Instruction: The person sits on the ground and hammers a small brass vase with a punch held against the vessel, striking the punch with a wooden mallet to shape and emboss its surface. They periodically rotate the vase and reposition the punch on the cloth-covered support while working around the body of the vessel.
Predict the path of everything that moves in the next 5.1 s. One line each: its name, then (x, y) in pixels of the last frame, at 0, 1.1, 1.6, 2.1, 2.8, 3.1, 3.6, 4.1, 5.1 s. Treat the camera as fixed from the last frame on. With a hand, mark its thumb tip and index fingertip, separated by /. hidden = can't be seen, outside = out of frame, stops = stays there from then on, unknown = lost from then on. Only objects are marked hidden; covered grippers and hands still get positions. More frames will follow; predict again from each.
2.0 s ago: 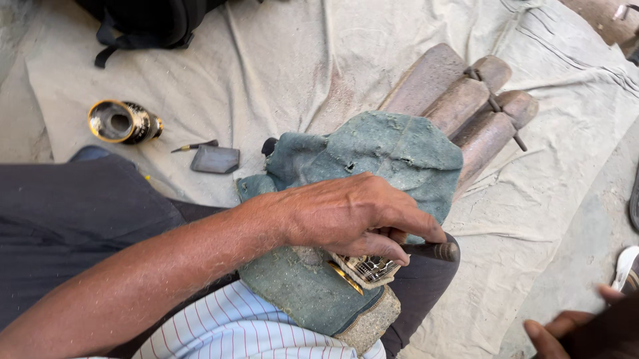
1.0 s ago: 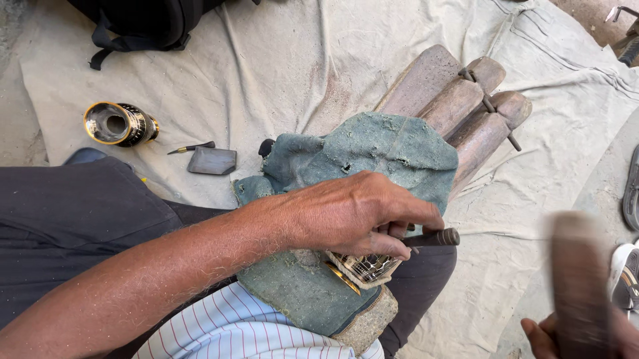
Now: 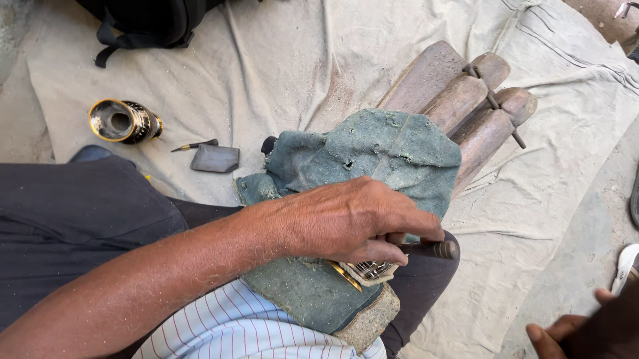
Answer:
dark metal punch: (429, 248) (445, 221) (387, 204) (375, 184) (389, 205) (372, 181) (371, 185) (371, 201) (386, 215)
wooden mallet stick: (611, 324) hidden (417, 291) (407, 280) (400, 279) (401, 270) (404, 270) (404, 271) (561, 257)
left hand: (403, 271)/(438, 239) (424, 256)/(461, 211) (377, 221)/(388, 206) (398, 190)/(368, 187) (407, 206)/(387, 198) (403, 177)/(390, 168) (402, 185)/(386, 176) (357, 217)/(376, 204) (388, 241)/(392, 203)
right hand: (543, 320)/(563, 293) (532, 317)/(557, 282) (387, 308)/(400, 294) (381, 290)/(390, 280) (375, 286)/(384, 278) (376, 282)/(384, 274) (379, 283)/(387, 275) (378, 287)/(387, 278) (497, 299)/(516, 297)

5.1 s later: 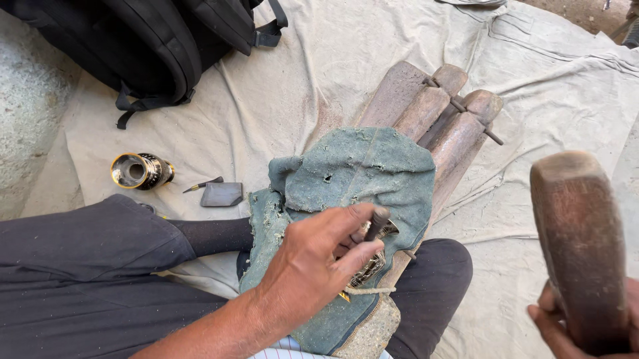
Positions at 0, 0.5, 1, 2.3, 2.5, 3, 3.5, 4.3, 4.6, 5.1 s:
dark metal punch: (374, 225) (383, 228) (387, 229) (391, 234) (394, 236) (399, 239) (403, 238) (393, 227) stops
wooden mallet stick: (584, 254) (535, 240) (611, 206) (506, 241) (524, 246) (520, 259) outside outside (571, 247) (545, 235)
left hand: (380, 251)/(378, 213) (381, 253)/(383, 213) (384, 254)/(383, 215) (388, 259)/(392, 221) (389, 259)/(392, 222) (389, 264)/(394, 227) (391, 262)/(400, 224) (392, 255)/(391, 219) (390, 246)/(387, 208) (390, 249)/(388, 207)
right hand: (524, 309)/(544, 304) (551, 291)/(548, 247) (549, 289)/(545, 238) (552, 301)/(545, 249) (563, 292)/(568, 251) (562, 301)/(561, 271) (575, 303)/(591, 272) (588, 310)/(612, 285) (577, 295)/(598, 270) (569, 294)/(591, 266)

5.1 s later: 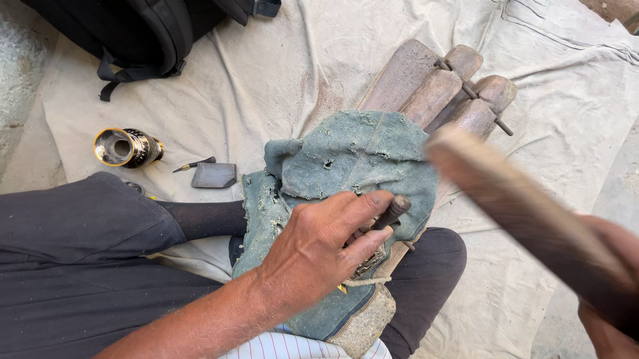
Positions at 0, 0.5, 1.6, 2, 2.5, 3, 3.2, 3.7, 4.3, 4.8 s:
dark metal punch: (390, 213) (394, 217) (400, 237) (405, 234) (407, 239) (370, 220) (354, 227) (373, 210) (403, 218) (408, 223)
wooden mallet stick: (539, 227) (522, 256) (591, 340) (559, 266) (567, 276) (475, 257) (424, 260) (519, 351) (600, 289) (544, 240)
left hand: (388, 239)/(389, 197) (390, 242)/(392, 202) (392, 262)/(402, 221) (389, 261)/(406, 222) (388, 261)/(409, 225) (360, 247)/(371, 213) (345, 249)/(356, 218) (365, 242)/(373, 207) (397, 251)/(408, 206) (396, 252)/(405, 213)
right hand: (557, 286)/(582, 259) (554, 287)/(577, 258) (544, 290)/(571, 256) (542, 296)/(568, 260) (540, 304)/(566, 267) (427, 295)/(446, 251) (388, 298)/(404, 253) (448, 318)/(463, 289) (506, 305)/(538, 287) (544, 280)/(565, 258)

